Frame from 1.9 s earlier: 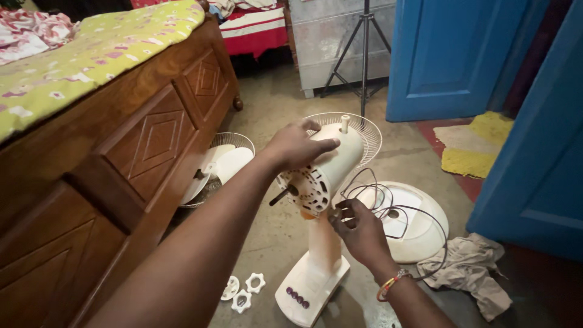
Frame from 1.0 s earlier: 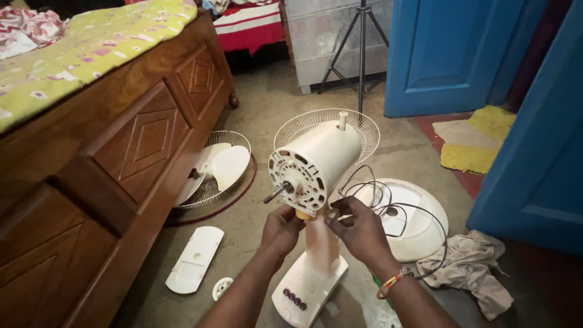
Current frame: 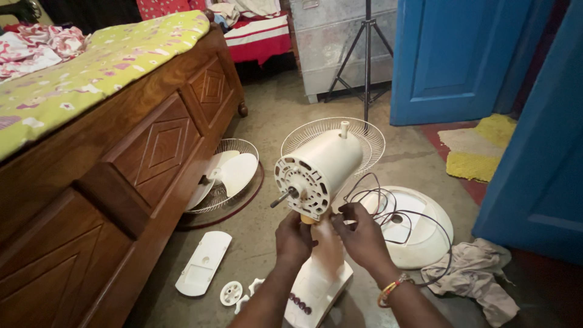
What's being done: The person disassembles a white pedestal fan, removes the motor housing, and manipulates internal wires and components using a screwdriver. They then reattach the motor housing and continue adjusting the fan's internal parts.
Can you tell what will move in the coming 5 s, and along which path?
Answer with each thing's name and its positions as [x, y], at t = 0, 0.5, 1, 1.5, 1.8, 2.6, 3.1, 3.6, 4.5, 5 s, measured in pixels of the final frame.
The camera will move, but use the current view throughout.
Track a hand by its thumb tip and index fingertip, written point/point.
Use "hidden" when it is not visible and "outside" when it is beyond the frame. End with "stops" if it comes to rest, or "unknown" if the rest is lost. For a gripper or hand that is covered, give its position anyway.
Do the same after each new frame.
metal bolt with white knob: [341, 217] [347, 223] [342, 221] [359, 223] [350, 220] [349, 222] [350, 222] [349, 223] [347, 223] [341, 219]
left hand: [308, 218]/[309, 208] [309, 219]/[310, 212] [309, 218]/[309, 212] [309, 217]/[309, 208] [303, 211]/[313, 208] [308, 209]/[316, 204] [308, 203]/[316, 203] [309, 204]/[317, 204] [307, 210]/[315, 205] [306, 210]/[314, 205]
right hand: [334, 214]/[343, 208] [333, 228]/[333, 215] [334, 226]/[341, 215] [357, 217]/[360, 212] [335, 221]/[337, 208] [335, 224]/[337, 209] [335, 223]/[336, 208] [335, 223]/[337, 208] [341, 223]/[346, 217] [343, 225]/[341, 215]

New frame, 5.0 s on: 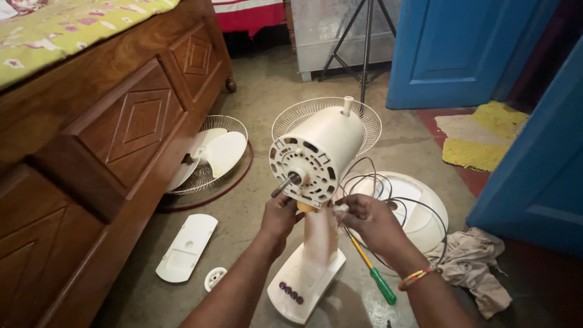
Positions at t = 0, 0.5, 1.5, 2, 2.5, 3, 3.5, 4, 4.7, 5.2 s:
green and yellow screwdriver: [373, 271] [373, 271] [373, 271] [373, 271] [373, 271] [367, 261] [405, 250] [373, 225] [295, 285] [241, 225]
metal bolt with white knob: [341, 210] [339, 211] [330, 227] [263, 246] [231, 256] [229, 258] stops
left hand: [300, 197]/[308, 192] [302, 197]/[308, 192] [306, 209]/[307, 197] [266, 248]/[262, 244] [233, 258]/[230, 253] [242, 251]/[234, 236] [325, 223]/[315, 192] [336, 212]/[323, 186] [298, 222]/[307, 236] [280, 203]/[278, 204]
right hand: [340, 215]/[338, 204] [339, 206]/[338, 204] [340, 237]/[341, 230] [309, 246]/[318, 242] [328, 236]/[337, 236] [369, 273]/[382, 266] [410, 256]/[416, 259] [377, 230]/[371, 235] [306, 281]/[298, 284] [315, 204]/[342, 186]

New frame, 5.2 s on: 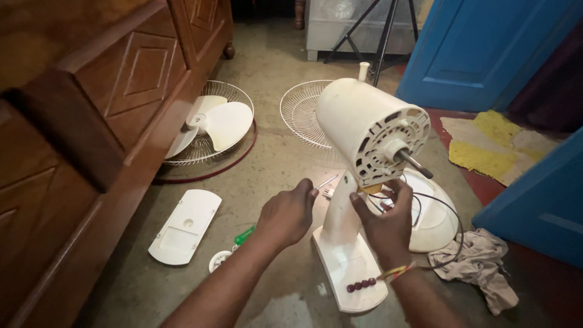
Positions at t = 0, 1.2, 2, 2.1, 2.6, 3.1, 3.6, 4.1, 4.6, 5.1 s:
white fan body with motor housing: [357, 175] [358, 176] [356, 178] [356, 178] [356, 178] [356, 178] [356, 178] [354, 178] [355, 180] [339, 180]
green and yellow screwdriver: [278, 214] [311, 204] [297, 257] [278, 259] [226, 226] [220, 258] [280, 281] [275, 266] [306, 268] [306, 268]
left hand: [316, 192]/[308, 192] [324, 200]/[324, 202] [308, 251]/[306, 255] [293, 239]/[293, 246] [232, 223]/[234, 220] [227, 235]/[228, 237] [283, 258]/[278, 262] [279, 264]/[269, 257] [380, 193]/[351, 174] [360, 163]/[344, 162]
right hand: [353, 196]/[383, 180] [342, 194]/[353, 181] [349, 233]/[348, 224] [340, 246]/[340, 239] [261, 251]/[261, 244] [257, 238]/[258, 241] [328, 298]/[331, 275] [351, 250]/[358, 235] [367, 244]/[372, 233] [380, 251]/[372, 252]

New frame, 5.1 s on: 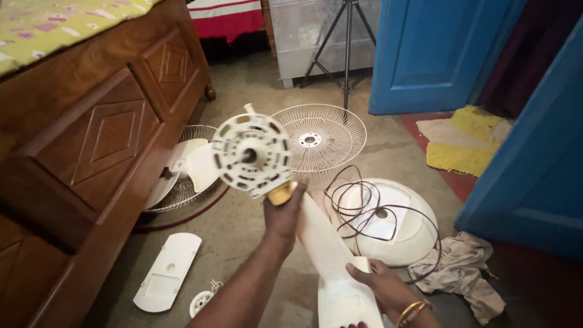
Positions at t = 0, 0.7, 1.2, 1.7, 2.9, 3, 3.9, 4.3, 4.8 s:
white fan body with motor housing: [287, 202] [271, 201] [280, 207] [283, 212] [282, 215] [283, 214] [304, 220] [291, 205] [284, 202]
left hand: [306, 182]/[297, 183] [231, 167]/[243, 170] [236, 179]/[255, 179] [239, 184]/[260, 185] [240, 188]/[259, 189] [244, 188]/[262, 190] [277, 194]/[294, 200] [270, 186]/[292, 198] [267, 245]/[283, 247]
right hand: [348, 266]/[347, 267] [366, 213]/[339, 201] [375, 207]/[345, 191] [373, 211]/[345, 196] [371, 212]/[346, 201] [371, 212]/[341, 206] [361, 234]/[356, 235] [321, 212]/[330, 216] [322, 212]/[326, 217]

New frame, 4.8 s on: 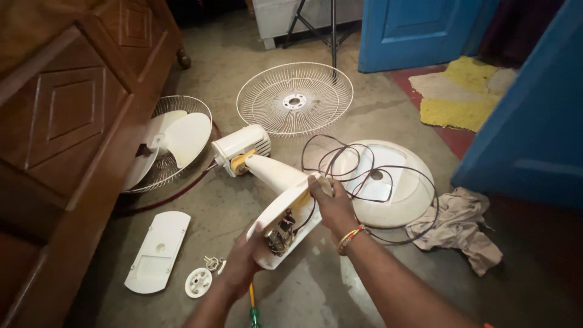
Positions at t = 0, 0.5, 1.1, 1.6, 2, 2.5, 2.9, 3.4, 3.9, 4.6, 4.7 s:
white fan body with motor housing: [269, 173] [275, 176] [279, 183] [278, 182] [278, 183] [272, 180] [272, 185] [280, 191] [280, 192] [265, 158] [274, 165]
left hand: [254, 220]/[273, 220] [278, 226]/[285, 226] [284, 240]/[283, 240] [283, 240]/[283, 243] [274, 244]/[275, 240] [276, 245]/[277, 242] [287, 255]/[285, 256] [261, 169]/[264, 178] [255, 165]/[255, 168] [257, 137]/[242, 125] [272, 147]/[258, 134]
right hand: [312, 181]/[316, 186] [350, 240]/[348, 244] [348, 224]/[345, 227] [346, 225]/[342, 229] [345, 224]/[340, 228] [338, 221]/[335, 226] [321, 218]/[332, 201] [318, 238]/[331, 205] [315, 240]/[350, 214] [313, 254]/[333, 225] [313, 260]/[332, 222]

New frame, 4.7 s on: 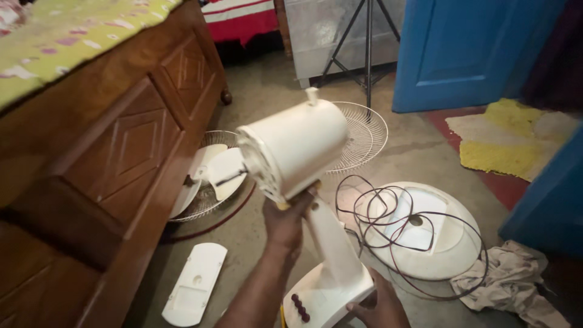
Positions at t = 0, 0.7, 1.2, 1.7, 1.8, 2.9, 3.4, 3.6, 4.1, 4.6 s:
white fan body with motor housing: [312, 205] [350, 215] [344, 218] [341, 214] [346, 210] [335, 198] [339, 201] [341, 200] [341, 204] [333, 204]
round cream plastic pivot cap: hidden hidden hidden hidden hidden [359, 227] [364, 230] [366, 231] [387, 229] hidden
left hand: [315, 190]/[301, 177] [357, 244]/[340, 218] [361, 248]/[346, 225] [360, 236]/[346, 216] [364, 229]/[351, 210] [358, 214]/[345, 196] [366, 222]/[351, 199] [368, 222]/[355, 200] [366, 215]/[349, 194] [360, 210]/[347, 194]
right hand: [348, 306]/[368, 266] [341, 270]/[355, 230] [337, 260]/[338, 233] [337, 259]/[352, 226] [334, 260]/[353, 222] [368, 240]/[358, 220] [355, 243]/[353, 225] [357, 243]/[354, 222] [391, 226]/[386, 221] [354, 291]/[357, 312]

